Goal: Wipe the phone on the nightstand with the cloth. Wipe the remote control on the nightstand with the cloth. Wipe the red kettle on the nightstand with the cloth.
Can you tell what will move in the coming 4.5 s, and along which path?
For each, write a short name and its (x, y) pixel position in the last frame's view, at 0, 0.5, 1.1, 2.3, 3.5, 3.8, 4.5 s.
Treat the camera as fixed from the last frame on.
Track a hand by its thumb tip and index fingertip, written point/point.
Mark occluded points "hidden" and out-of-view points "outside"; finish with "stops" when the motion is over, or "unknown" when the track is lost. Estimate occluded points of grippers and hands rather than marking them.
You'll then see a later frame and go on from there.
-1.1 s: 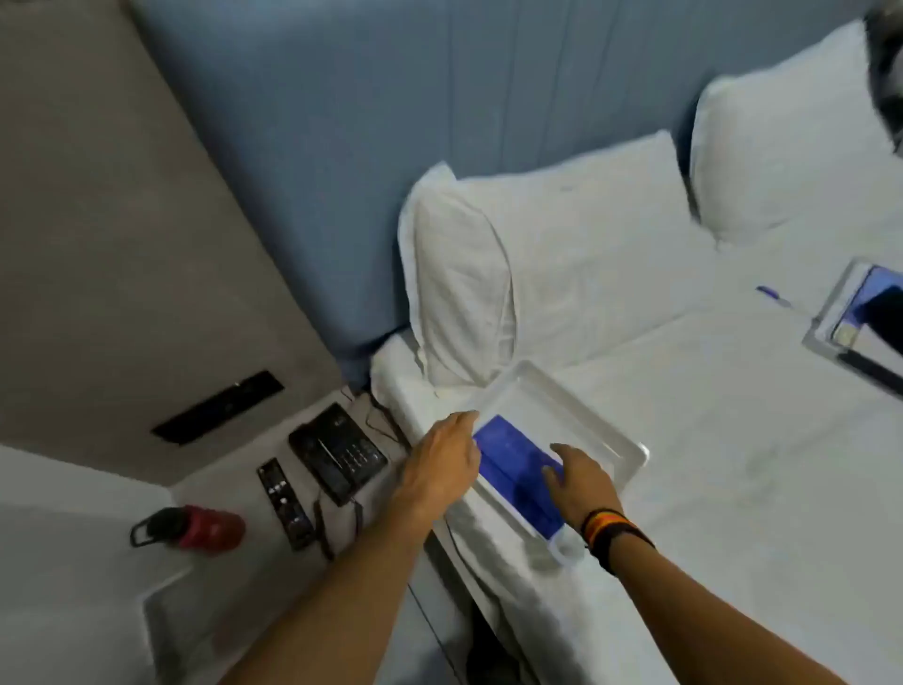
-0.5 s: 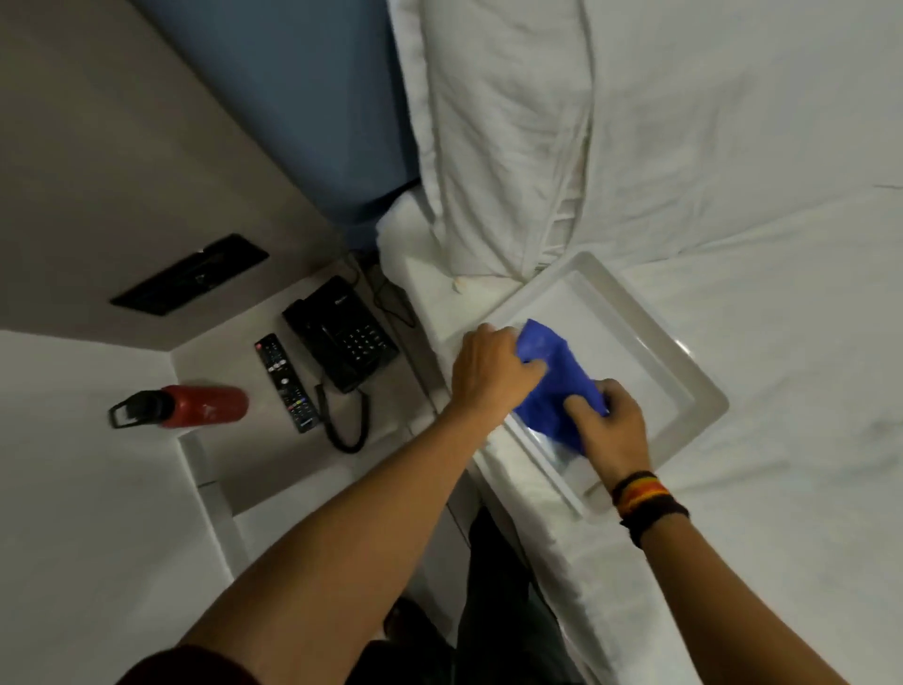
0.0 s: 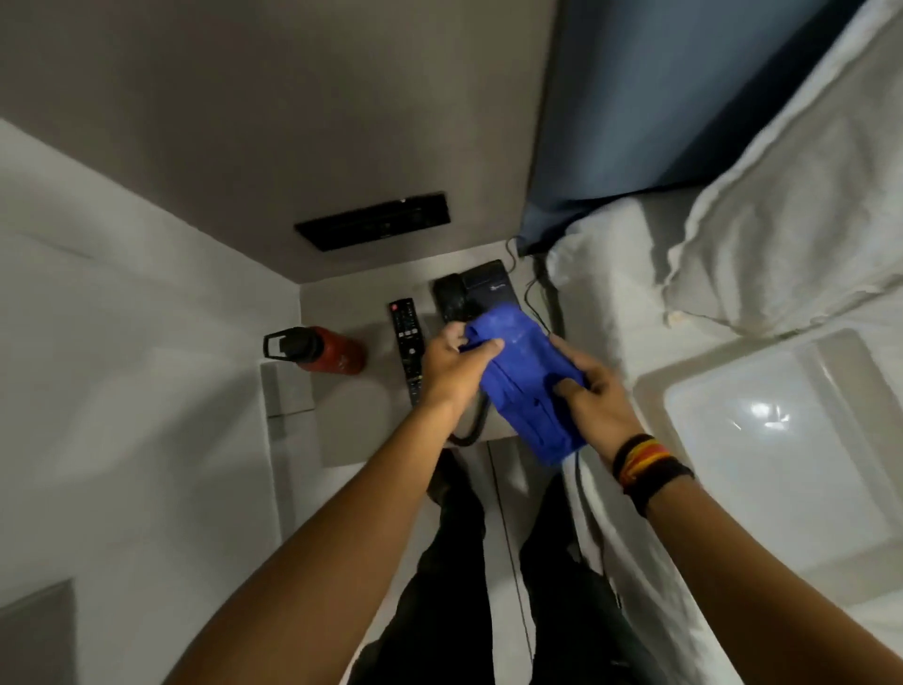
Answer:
blue cloth: (526, 379) (449, 300) (513, 408) (494, 363) (401, 345) (427, 458) (451, 449)
black remote control: (409, 346) (409, 346) (409, 346) (413, 341) (401, 361) (415, 367) (406, 349)
left hand: (496, 348)/(489, 339) (441, 354)/(446, 354) (458, 352)/(454, 353) (436, 372)/(401, 369) (351, 361)/(422, 388) (384, 364)/(420, 400) (356, 395)/(346, 392)
right hand: (560, 385)/(549, 342) (445, 327)/(456, 284) (519, 415)/(493, 391) (513, 338)/(496, 321) (426, 360)/(400, 334) (451, 461)/(415, 441) (469, 444)/(441, 411)

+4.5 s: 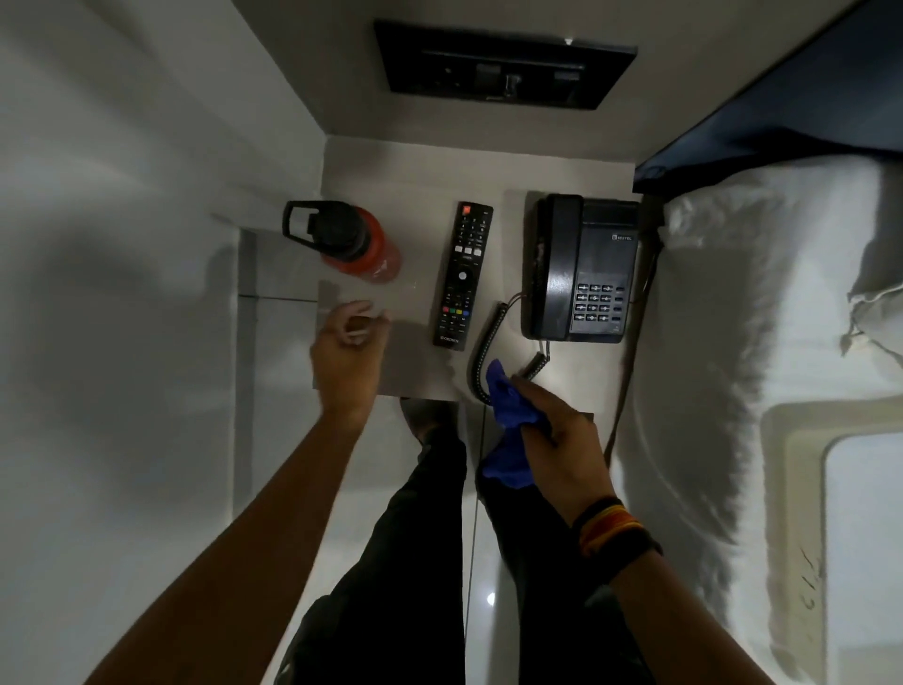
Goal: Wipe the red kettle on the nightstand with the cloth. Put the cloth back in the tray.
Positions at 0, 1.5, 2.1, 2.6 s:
blue cloth: (509, 427) (353, 316) (505, 440) (641, 461)
red bottle with black cap: (354, 242) (269, 215) (370, 260) (369, 286)
left hand: (390, 319)/(375, 309) (223, 119)/(227, 135) (398, 243)/(369, 218) (462, 321)/(460, 363)
right hand: (537, 428)/(511, 377) (393, 355)/(347, 306) (546, 450)/(503, 404) (684, 418)/(667, 395)

